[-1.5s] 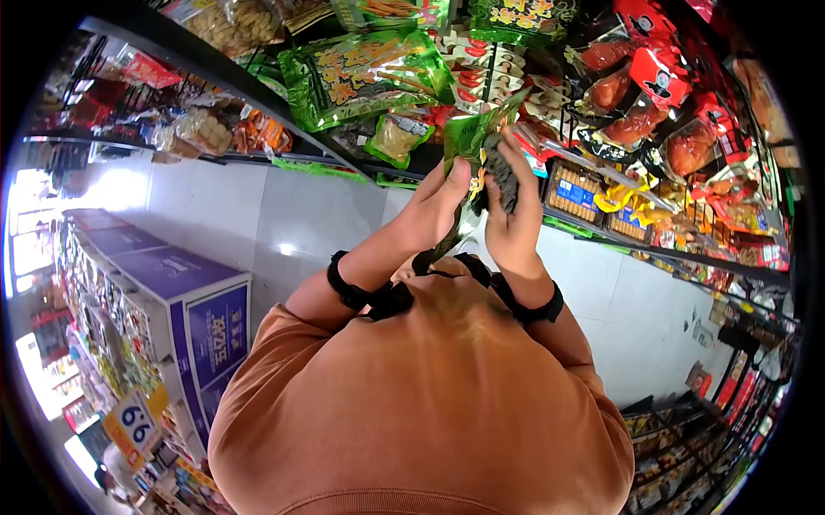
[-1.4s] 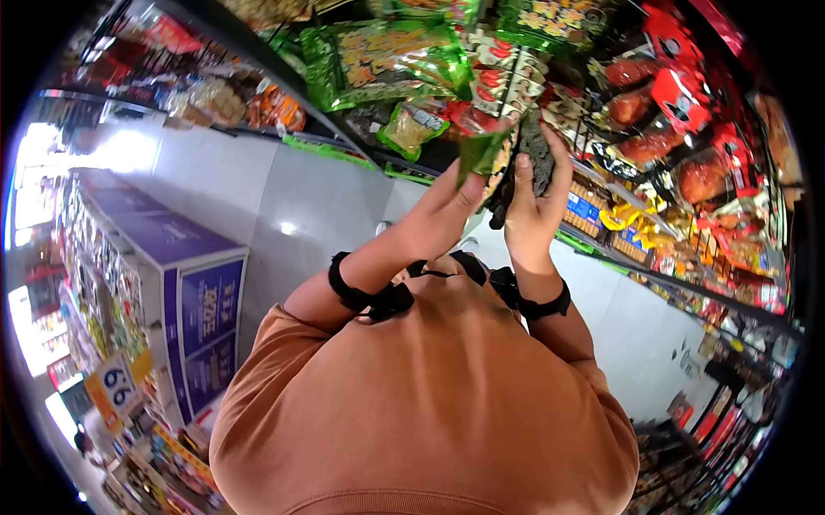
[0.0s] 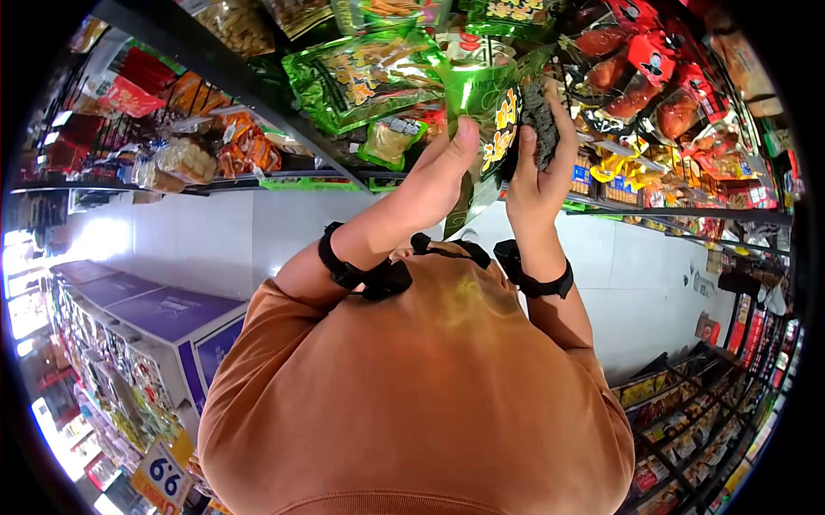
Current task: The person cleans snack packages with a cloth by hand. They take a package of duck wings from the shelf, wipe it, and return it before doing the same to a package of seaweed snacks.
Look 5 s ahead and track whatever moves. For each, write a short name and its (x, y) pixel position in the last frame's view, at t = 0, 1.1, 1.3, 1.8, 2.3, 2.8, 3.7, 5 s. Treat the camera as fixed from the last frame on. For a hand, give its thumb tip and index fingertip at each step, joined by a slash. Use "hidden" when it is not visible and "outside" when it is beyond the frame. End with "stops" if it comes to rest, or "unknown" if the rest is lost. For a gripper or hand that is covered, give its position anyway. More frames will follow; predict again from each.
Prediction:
dark gray cloth: (536, 126) (486, 151) (501, 103) (505, 134) (544, 172) (502, 112) (394, 157) (507, 199)
green snack bag with orange lettering: (487, 129) (450, 146) (443, 149) (468, 139) (527, 116) (442, 111) (370, 95) (433, 132)
left hand: (458, 108)/(505, 97) (412, 146)/(442, 114) (437, 169)/(421, 111) (448, 127)/(464, 106) (483, 81)/(524, 95) (369, 95)/(425, 67) (322, 119)/(349, 93) (407, 128)/(412, 110)
right hand: (525, 125)/(547, 93) (480, 148)/(477, 111) (487, 105)/(493, 69) (497, 134)/(500, 97) (495, 191)/(490, 152) (489, 112)/(491, 72) (370, 177)/(334, 134) (510, 179)/(516, 154)

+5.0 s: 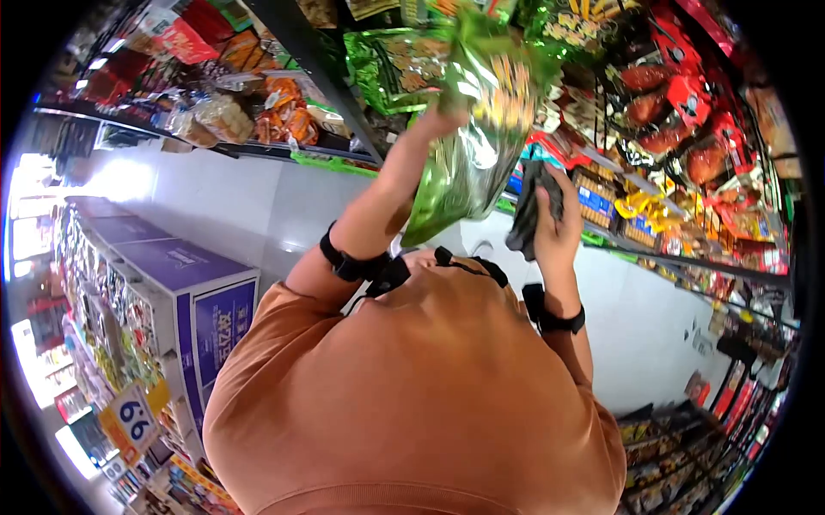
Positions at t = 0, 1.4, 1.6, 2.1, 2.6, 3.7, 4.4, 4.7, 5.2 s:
dark gray cloth: (534, 206) (605, 254) (610, 260) (622, 295) (618, 252) (483, 112) (496, 111) (502, 111) (458, 129)
green snack bag with orange lettering: (477, 129) (448, 62) (428, 62) stops
green snack bag with yellow sticks pictured: (580, 18) (580, 18) (580, 18) (622, 28) (679, 122) (477, 159) (554, 145) (506, 83) (442, 69)
left hand: (455, 117)/(461, 104) (502, 86)/(508, 36) (565, 22)/outside (580, 38)/(528, 12) (579, 88)/(564, 74) (465, 173)/(459, 113) (543, 180)/(552, 118) (476, 92)/(488, 72) (390, 67)/(459, 57)
right hand: (539, 188)/(549, 165) (615, 239)/(620, 226) (623, 243)/(629, 229) (635, 280)/(642, 271) (630, 234)/(634, 220) (475, 152)/(458, 126) (563, 118)/(576, 82) (498, 126)/(496, 78) (467, 142)/(452, 108)

